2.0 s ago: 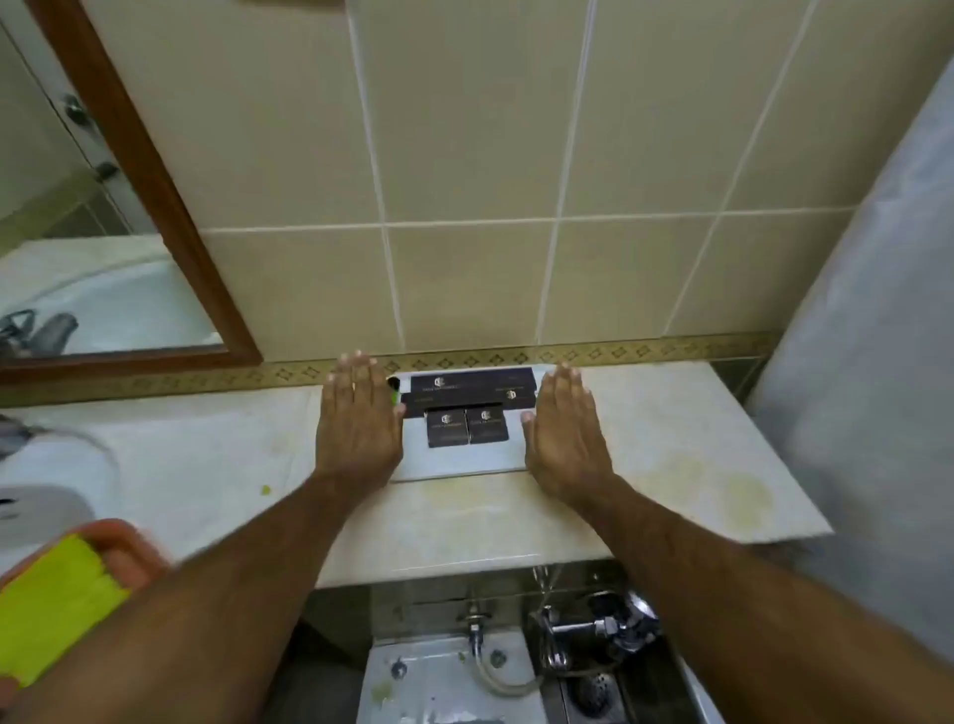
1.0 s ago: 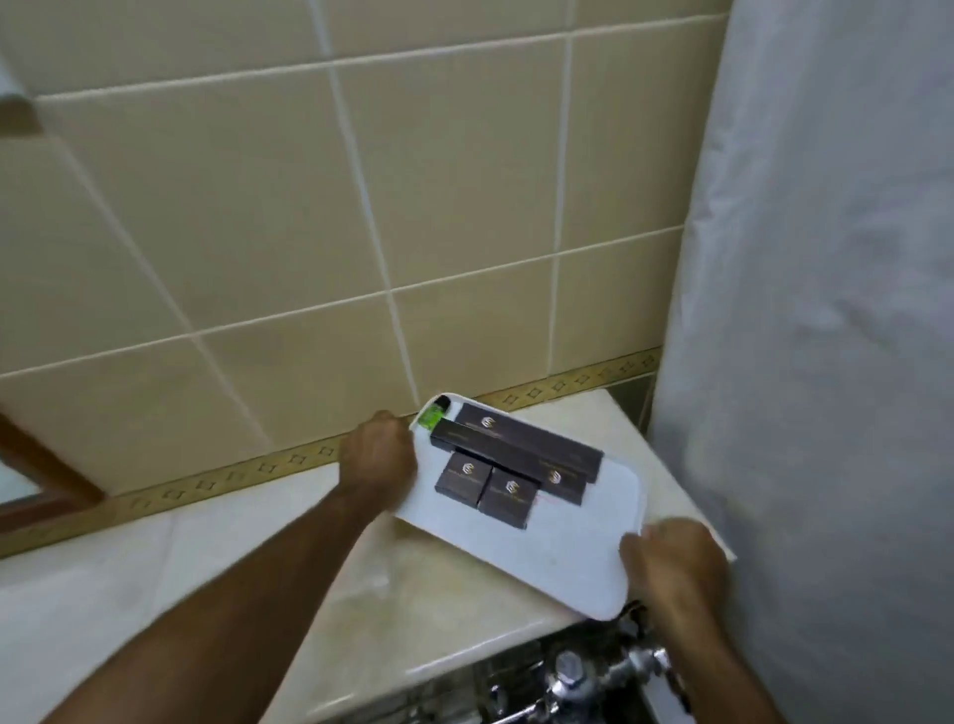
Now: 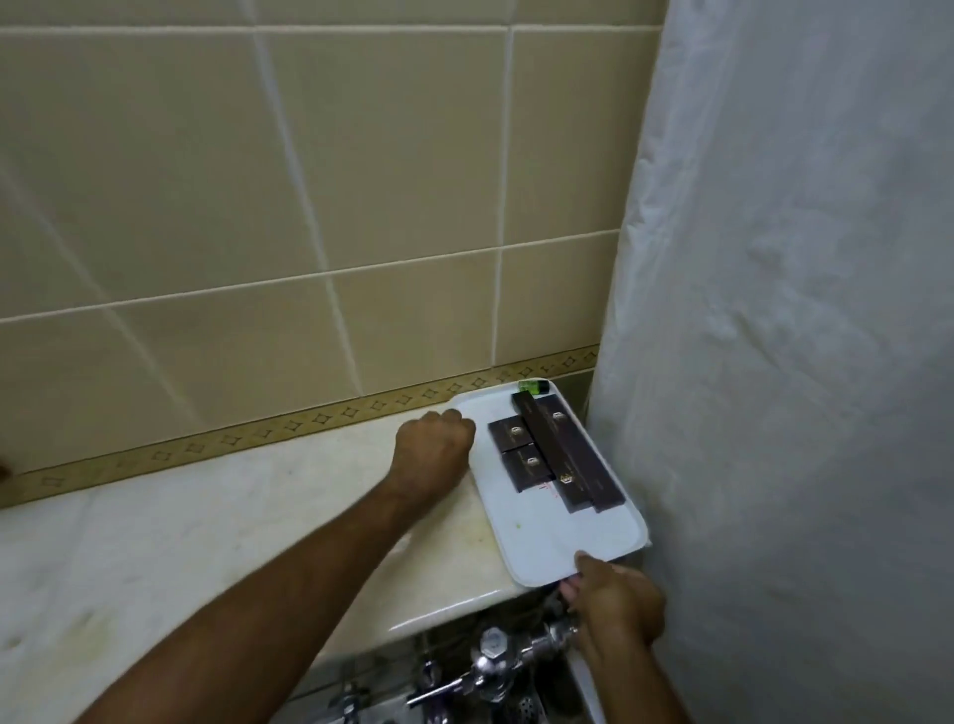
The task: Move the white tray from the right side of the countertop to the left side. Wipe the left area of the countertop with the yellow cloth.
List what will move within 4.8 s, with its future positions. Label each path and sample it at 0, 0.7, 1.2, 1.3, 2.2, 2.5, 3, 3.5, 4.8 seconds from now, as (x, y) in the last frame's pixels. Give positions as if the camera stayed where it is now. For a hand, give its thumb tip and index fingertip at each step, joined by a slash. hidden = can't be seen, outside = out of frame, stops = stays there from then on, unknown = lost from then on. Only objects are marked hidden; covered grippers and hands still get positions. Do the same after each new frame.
white tray with dark toiletry boxes: (547, 479) (284, 492) stops
yellow cloth: hidden outside outside outside outside (19, 659) (94, 659) (192, 629) (147, 645)
left hand: (446, 457)/(446, 453) outside outside outside outside outside outside (81, 646)/(58, 606) outside
right hand: (568, 562)/(572, 579) outside outside outside outside (11, 641)/(63, 564) (86, 656)/(114, 591) (159, 650)/(183, 574) (131, 624)/(185, 551)

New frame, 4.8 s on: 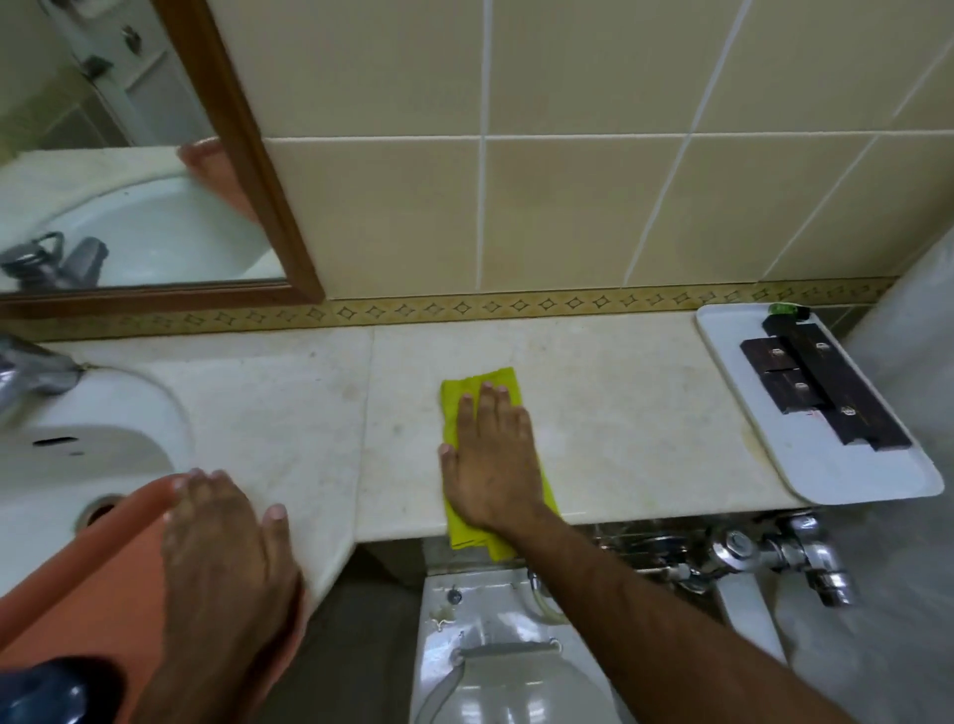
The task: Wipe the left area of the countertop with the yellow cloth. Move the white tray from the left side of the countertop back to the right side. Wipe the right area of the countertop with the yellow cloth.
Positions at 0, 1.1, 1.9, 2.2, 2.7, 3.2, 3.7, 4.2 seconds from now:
white tray with dark toiletry boxes: (812, 400) (812, 400) (785, 380) (597, 375) (528, 372) (536, 373) stops
yellow cloth: (493, 463) (381, 454) (381, 454) (381, 454) (362, 509) (550, 496) (747, 456) (740, 391)
left hand: (269, 519)/(213, 506) (730, 349)/(686, 326) (661, 332)/(655, 349) (504, 403)/(491, 434) (361, 400)/(343, 387) (525, 462)/(517, 436) (690, 359)/(649, 342) (623, 389)/(589, 347)
right hand: (446, 445)/(473, 396) (887, 463)/(908, 462) (924, 452)/(936, 474) (714, 360)/(716, 371) (620, 346)/(632, 348) (483, 545)/(495, 442) (757, 458)/(753, 438) (671, 388)/(664, 356)

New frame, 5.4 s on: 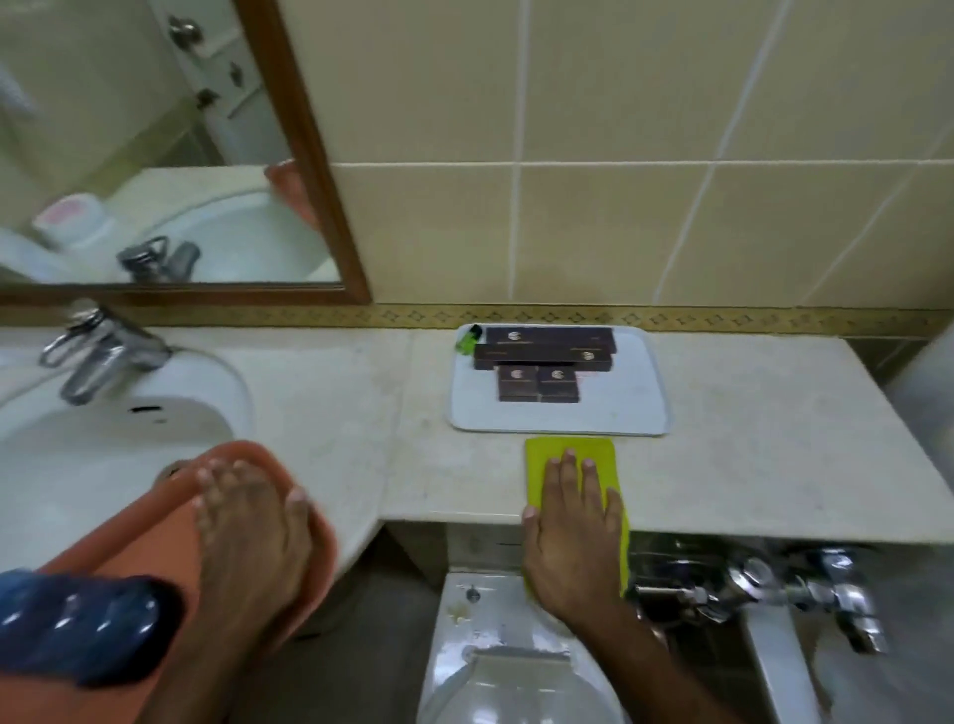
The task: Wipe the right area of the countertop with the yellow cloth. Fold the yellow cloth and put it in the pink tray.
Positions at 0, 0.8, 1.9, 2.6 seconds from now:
yellow cloth: (575, 508) (335, 472) (304, 473) (280, 501)
left hand: (289, 505)/(253, 506) (277, 497)/(234, 477) (305, 397)/(320, 363) (279, 443)/(261, 430)
right hand: (534, 513)/(554, 470) (352, 465)/(376, 427) (350, 418)/(355, 405) (325, 485)/(329, 475)

